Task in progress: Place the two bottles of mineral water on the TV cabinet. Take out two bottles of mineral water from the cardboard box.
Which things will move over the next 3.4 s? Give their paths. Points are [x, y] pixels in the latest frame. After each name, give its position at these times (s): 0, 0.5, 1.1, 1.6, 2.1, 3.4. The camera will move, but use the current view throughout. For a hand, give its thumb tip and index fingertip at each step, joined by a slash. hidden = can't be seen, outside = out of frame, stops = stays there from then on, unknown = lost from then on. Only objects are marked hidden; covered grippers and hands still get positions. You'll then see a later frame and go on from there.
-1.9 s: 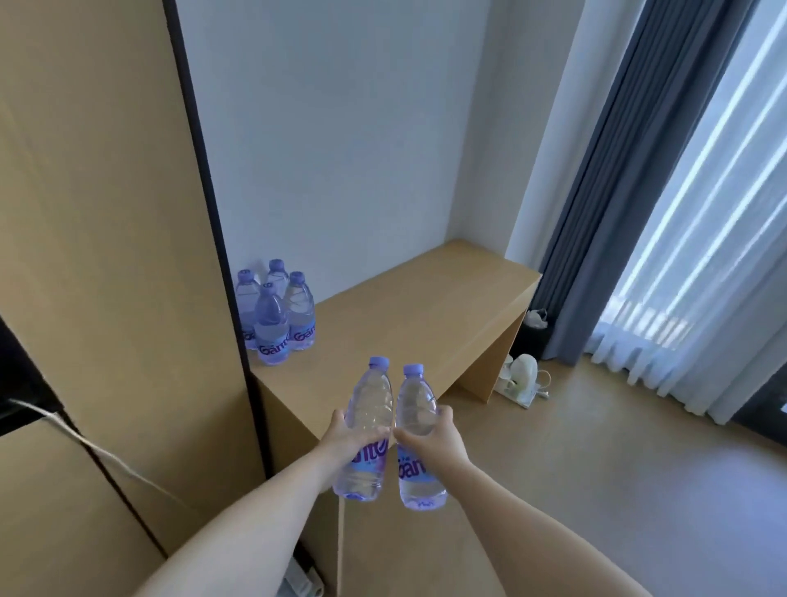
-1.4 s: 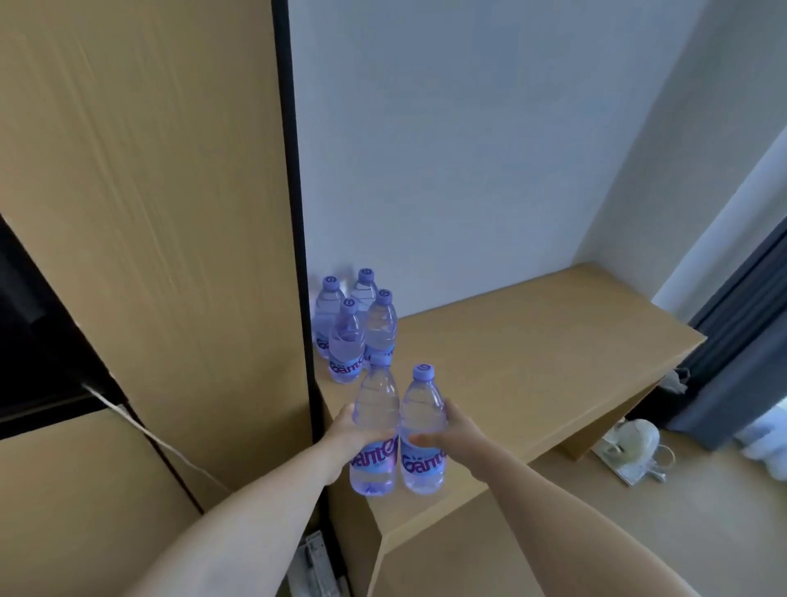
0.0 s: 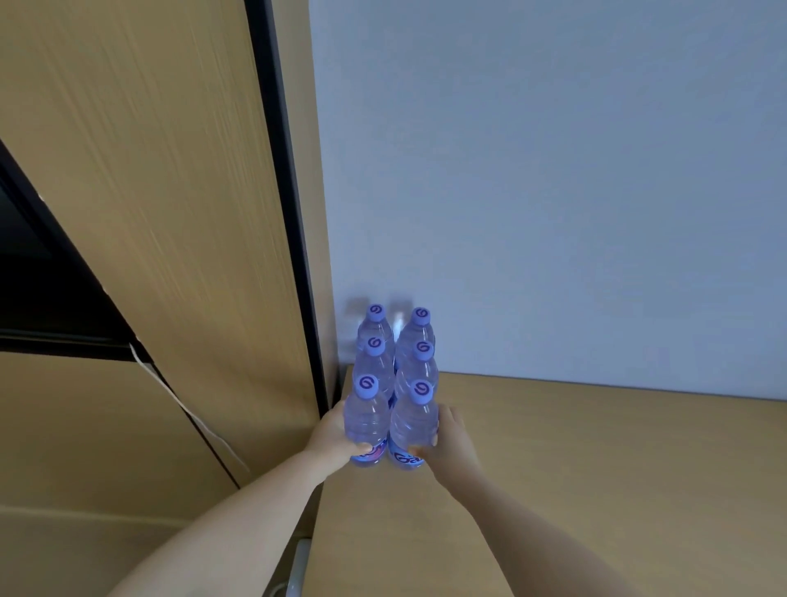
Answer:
left hand: [378, 439]/[375, 411] [387, 448]/[379, 416] [375, 448]/[370, 432] [161, 515]/[169, 528] outside unknown
right hand: [417, 447]/[418, 421] [425, 450]/[426, 417] [417, 464]/[424, 459] [234, 489]/[228, 495] outside outside

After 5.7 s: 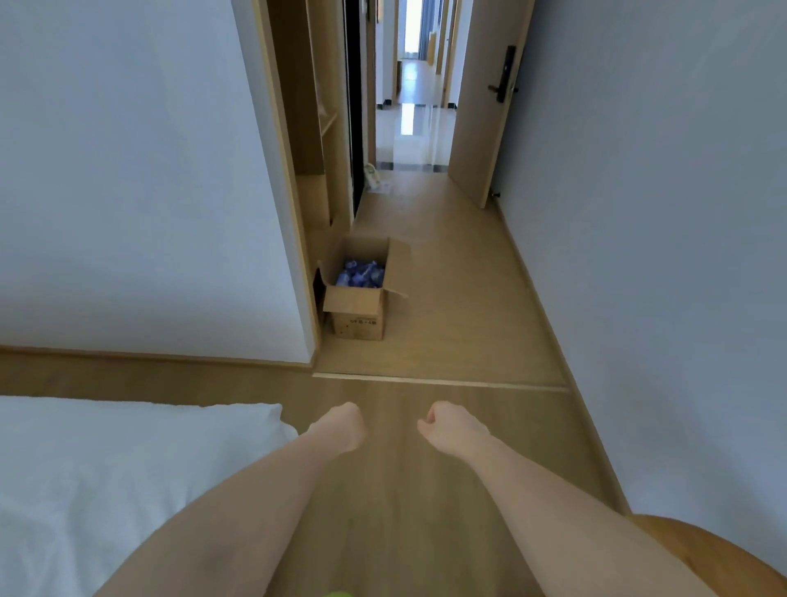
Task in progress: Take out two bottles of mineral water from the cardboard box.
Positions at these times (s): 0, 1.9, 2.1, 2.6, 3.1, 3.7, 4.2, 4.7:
left hand: [354, 421]/[353, 424] [381, 195]/[381, 194] [367, 191]/[369, 190] [353, 226]/[355, 219] [367, 258]/[370, 263] [373, 281]/[376, 283] [369, 255]/[362, 260] [353, 250]/[361, 258]
right hand: [419, 419]/[430, 424] [398, 187]/[403, 188] [390, 186]/[395, 182] [376, 217]/[381, 212] [372, 250]/[370, 252] [371, 267]/[369, 266] [361, 250]/[365, 246] [355, 249]/[358, 259]

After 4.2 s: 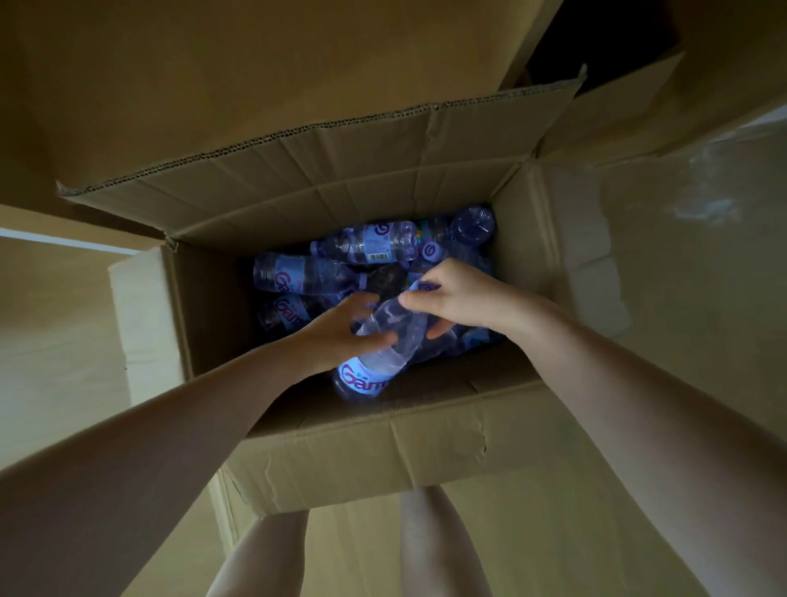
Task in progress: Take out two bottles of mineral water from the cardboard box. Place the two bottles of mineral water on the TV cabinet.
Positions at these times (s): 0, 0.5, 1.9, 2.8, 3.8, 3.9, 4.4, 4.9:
clear water bottle with blue cap: [384, 345] [366, 337] [351, 339] [240, 347] hidden hidden hidden hidden
clear water bottle with blue cap: hidden hidden [445, 317] [313, 349] hidden hidden hidden hidden
left hand: [389, 338]/[385, 306] [367, 272]/[376, 304] [371, 308]/[353, 311] [259, 322]/[264, 314] unknown
right hand: [398, 297]/[427, 307] [365, 280]/[356, 301] [430, 297]/[437, 302] [294, 333]/[286, 350] unknown

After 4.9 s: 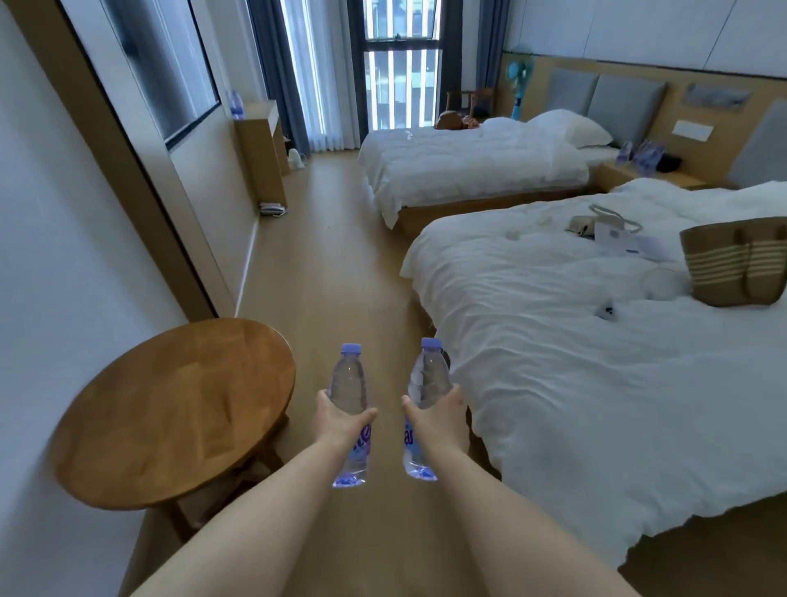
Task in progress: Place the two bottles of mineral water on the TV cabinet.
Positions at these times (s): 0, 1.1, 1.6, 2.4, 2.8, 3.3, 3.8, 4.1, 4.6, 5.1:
clear water bottle with blue cap: [349, 416] [370, 212] [375, 168] [344, 135] [340, 133] [334, 116] [316, 103] [312, 105] [298, 95] [270, 90]
clear water bottle with blue cap: [425, 410] [408, 205] [404, 163] [365, 134] [357, 129] [348, 115] [329, 102] [325, 105] [308, 93] [277, 86]
left hand: [378, 408]/[339, 393] [382, 222]/[361, 221] [382, 177]/[364, 180] [351, 143]/[338, 145] [346, 141]/[334, 143] [339, 125]/[327, 126] [321, 110]/[311, 111] [316, 112]/[307, 114] [300, 102]/[292, 104] [272, 96]/[265, 99]
right hand: [403, 394]/[439, 388] [398, 211]/[417, 214] [394, 170]/[408, 172] [357, 141]/[370, 143] [351, 138]/[361, 139] [343, 122]/[353, 123] [325, 107]/[334, 109] [322, 111]/[330, 112] [304, 99]/[311, 100] [272, 93]/[276, 96]

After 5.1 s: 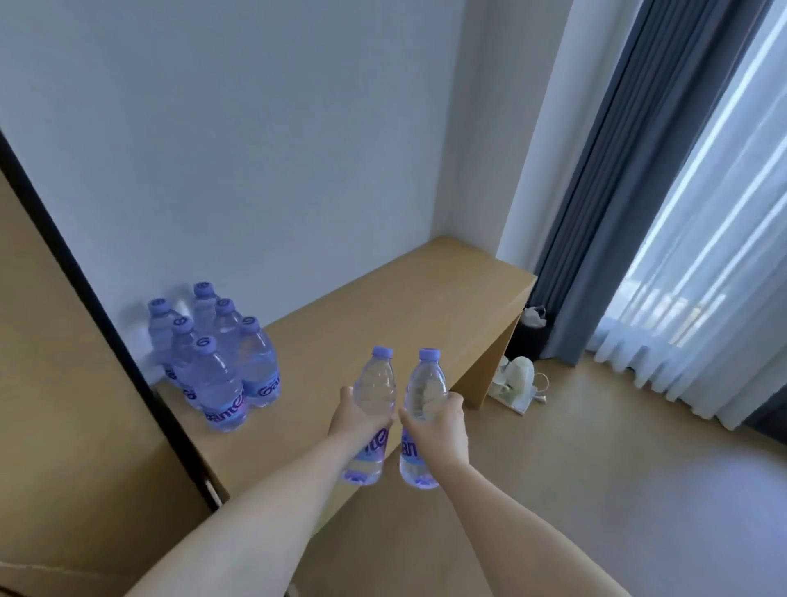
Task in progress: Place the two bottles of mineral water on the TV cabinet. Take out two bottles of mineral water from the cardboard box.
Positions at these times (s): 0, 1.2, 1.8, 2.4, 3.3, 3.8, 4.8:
clear water bottle with blue cap: [370, 416] [297, 293] [265, 284] [260, 291] [272, 295] hidden hidden
clear water bottle with blue cap: [423, 418] [320, 281] [291, 272] [288, 276] [299, 283] hidden hidden
left hand: [395, 413]/[365, 396] [285, 312]/[283, 313] [273, 308]/[254, 301] [265, 317]/[251, 331] [283, 475]/[277, 476] outside unknown
right hand: [399, 404]/[430, 406] [312, 306]/[306, 299] [291, 299]/[285, 286] [290, 302]/[289, 291] [302, 438]/[299, 441] outside unknown

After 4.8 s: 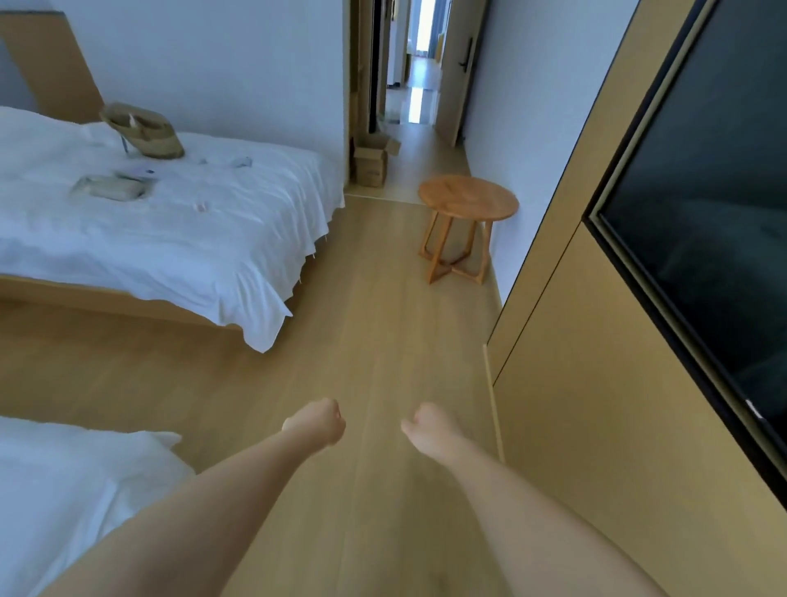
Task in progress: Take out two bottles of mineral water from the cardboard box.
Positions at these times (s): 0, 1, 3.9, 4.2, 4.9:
left hand: [331, 413]/[333, 418] [386, 213]/[386, 219] unknown
right hand: [405, 421]/[420, 436] [416, 210]/[424, 218] unknown

